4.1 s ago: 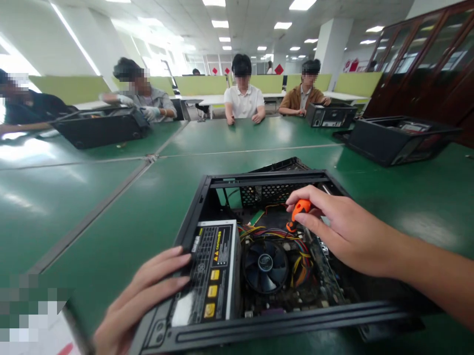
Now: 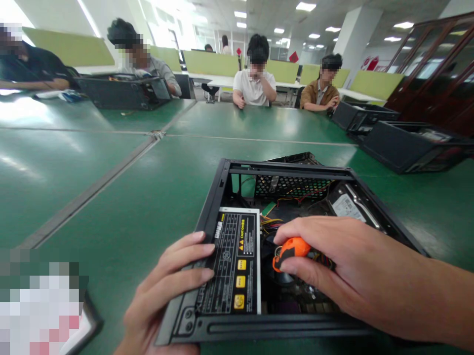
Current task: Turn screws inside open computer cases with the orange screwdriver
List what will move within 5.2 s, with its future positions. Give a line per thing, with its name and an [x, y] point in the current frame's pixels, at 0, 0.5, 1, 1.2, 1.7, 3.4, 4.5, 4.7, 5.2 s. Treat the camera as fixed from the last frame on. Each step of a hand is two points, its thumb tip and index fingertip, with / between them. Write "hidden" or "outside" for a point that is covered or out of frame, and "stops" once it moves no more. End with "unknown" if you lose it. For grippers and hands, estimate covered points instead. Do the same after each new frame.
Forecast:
orange and black screwdriver: [289, 253] [284, 252] [287, 205] [285, 206] [292, 202] [222, 204] [300, 258] [287, 251] [272, 242]
open black computer case with power supply: hidden [285, 252] [291, 253] [291, 252] [303, 262] [26, 236] hidden hidden hidden
right hand: [286, 263]/[273, 254] [289, 263]/[279, 250] [288, 209]/[275, 195] [288, 209]/[275, 196] [299, 203]/[281, 188] [201, 170]/[204, 168] [296, 234]/[293, 228] [293, 229]/[286, 237] [274, 255]/[270, 245]

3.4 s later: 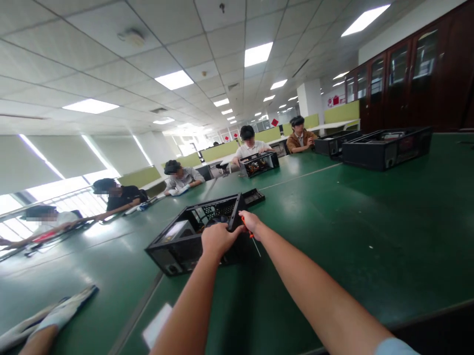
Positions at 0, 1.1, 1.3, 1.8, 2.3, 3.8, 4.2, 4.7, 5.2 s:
orange and black screwdriver: [250, 232] [310, 253] [297, 248] [285, 244] [297, 244] [300, 237] [301, 236] [300, 242] [302, 238]
open black computer case with power supply: [199, 235] [163, 252] stops
left hand: [241, 227]/[229, 236] [299, 259]/[294, 234] [297, 252]/[298, 240] [285, 243]/[290, 241] [285, 244]/[289, 240] [289, 248]/[290, 240] stops
right hand: [234, 214]/[235, 214] [301, 236]/[299, 233] [297, 233]/[296, 240] [289, 252]/[285, 248] [290, 248]/[290, 251] [293, 238]/[292, 240] [294, 238]/[294, 240] [293, 246]/[292, 246] [294, 239]/[294, 243]

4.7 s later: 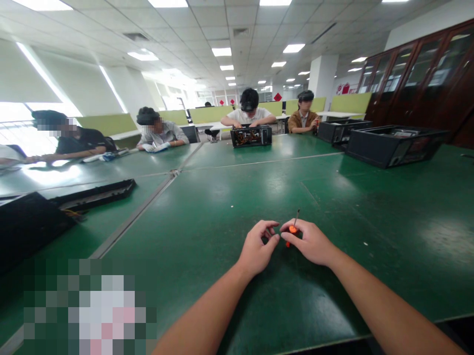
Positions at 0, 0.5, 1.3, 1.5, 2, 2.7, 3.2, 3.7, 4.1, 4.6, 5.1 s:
orange and black screwdriver: [293, 230] [298, 225] [296, 229] [293, 232] [295, 230] [294, 231] [294, 232] [293, 236] [280, 232] [282, 235] [277, 230]
left hand: [277, 236]/[280, 226] [278, 237]/[280, 227] [278, 239]/[280, 227] [278, 238]/[280, 227] [279, 239]/[281, 229] [278, 239]/[281, 229] [279, 240]/[281, 229] [288, 243]/[288, 230] [284, 237]/[282, 232] stops
right hand: [283, 233]/[282, 232] [288, 226]/[286, 230] [286, 229]/[280, 230] [283, 232]/[279, 231] [285, 229]/[280, 229] [285, 230]/[278, 229] [283, 233]/[278, 231] [281, 245]/[276, 245] [279, 250]/[277, 246] [280, 246]/[278, 242] [279, 248]/[276, 242]

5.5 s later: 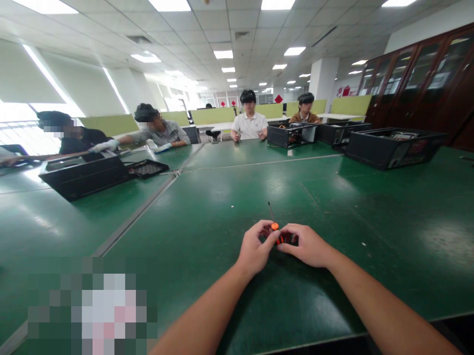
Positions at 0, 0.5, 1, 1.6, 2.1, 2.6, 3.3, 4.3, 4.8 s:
orange and black screwdriver: [276, 228] [278, 232] [283, 235] [283, 234] [283, 235] [278, 230] [279, 232] [282, 239] [283, 241]
left hand: [279, 232]/[277, 228] [282, 238]/[282, 234] [283, 241]/[284, 237] [284, 242]/[285, 237] [285, 243]/[285, 240] [281, 236]/[280, 235] [282, 236]/[281, 234] [271, 258]/[274, 241] outside/[80, 335]
right hand: [279, 247]/[276, 240] [277, 246]/[277, 243] [280, 246]/[280, 245] [282, 245]/[280, 244] [281, 247]/[282, 246] [277, 248]/[277, 242] [277, 250]/[277, 243] [278, 251]/[279, 252] [278, 251]/[279, 253]

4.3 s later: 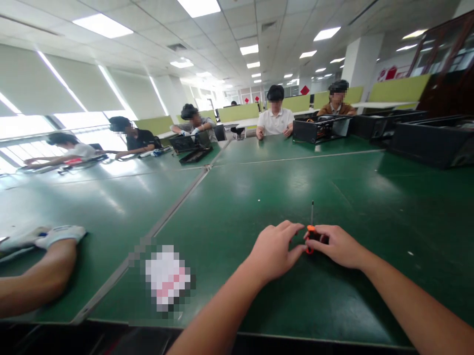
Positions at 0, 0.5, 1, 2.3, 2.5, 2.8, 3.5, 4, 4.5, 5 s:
orange and black screwdriver: [311, 232] [311, 233] [311, 231] [298, 224] [299, 216] [308, 219] [308, 223] [311, 222] [311, 228] [306, 223]
left hand: [301, 248]/[304, 232] [157, 309]/[153, 281] [165, 301]/[159, 279] [300, 222]/[303, 219] [296, 219]/[300, 217] [305, 233]/[318, 232] [310, 233]/[311, 241] [304, 239]/[322, 229] [306, 238]/[320, 236] [310, 245]/[313, 249]
right hand: [307, 242]/[307, 244] [306, 242]/[306, 245] [306, 241]/[306, 243] [307, 243]/[300, 228] [307, 232]/[301, 212] [315, 226]/[306, 203] [319, 237]/[307, 228] [314, 224]/[312, 225] [321, 227]/[312, 225] [310, 239]/[307, 226]

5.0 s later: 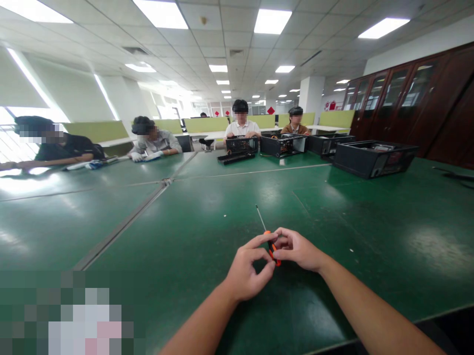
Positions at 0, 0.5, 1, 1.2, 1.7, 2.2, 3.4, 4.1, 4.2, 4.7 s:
orange and black screwdriver: [270, 241] [272, 245] [276, 240] [268, 237] [275, 243] [280, 248] [280, 244] [270, 239] [273, 239] [267, 254]
left hand: [272, 264]/[276, 268] [274, 269]/[281, 249] [271, 259]/[277, 257] [265, 256]/[268, 238] [279, 256]/[278, 245] [277, 265]/[288, 253] [273, 253]/[280, 241] [265, 247]/[274, 241] [270, 252]/[276, 244] [259, 251]/[270, 245]
right hand: [273, 257]/[271, 243] [271, 249]/[267, 232] [280, 234]/[275, 228] [276, 245]/[273, 239] [274, 259]/[274, 242] [274, 244]/[271, 230] [272, 245]/[272, 240] [278, 256]/[272, 250] [279, 255]/[276, 253] [277, 242]/[270, 244]

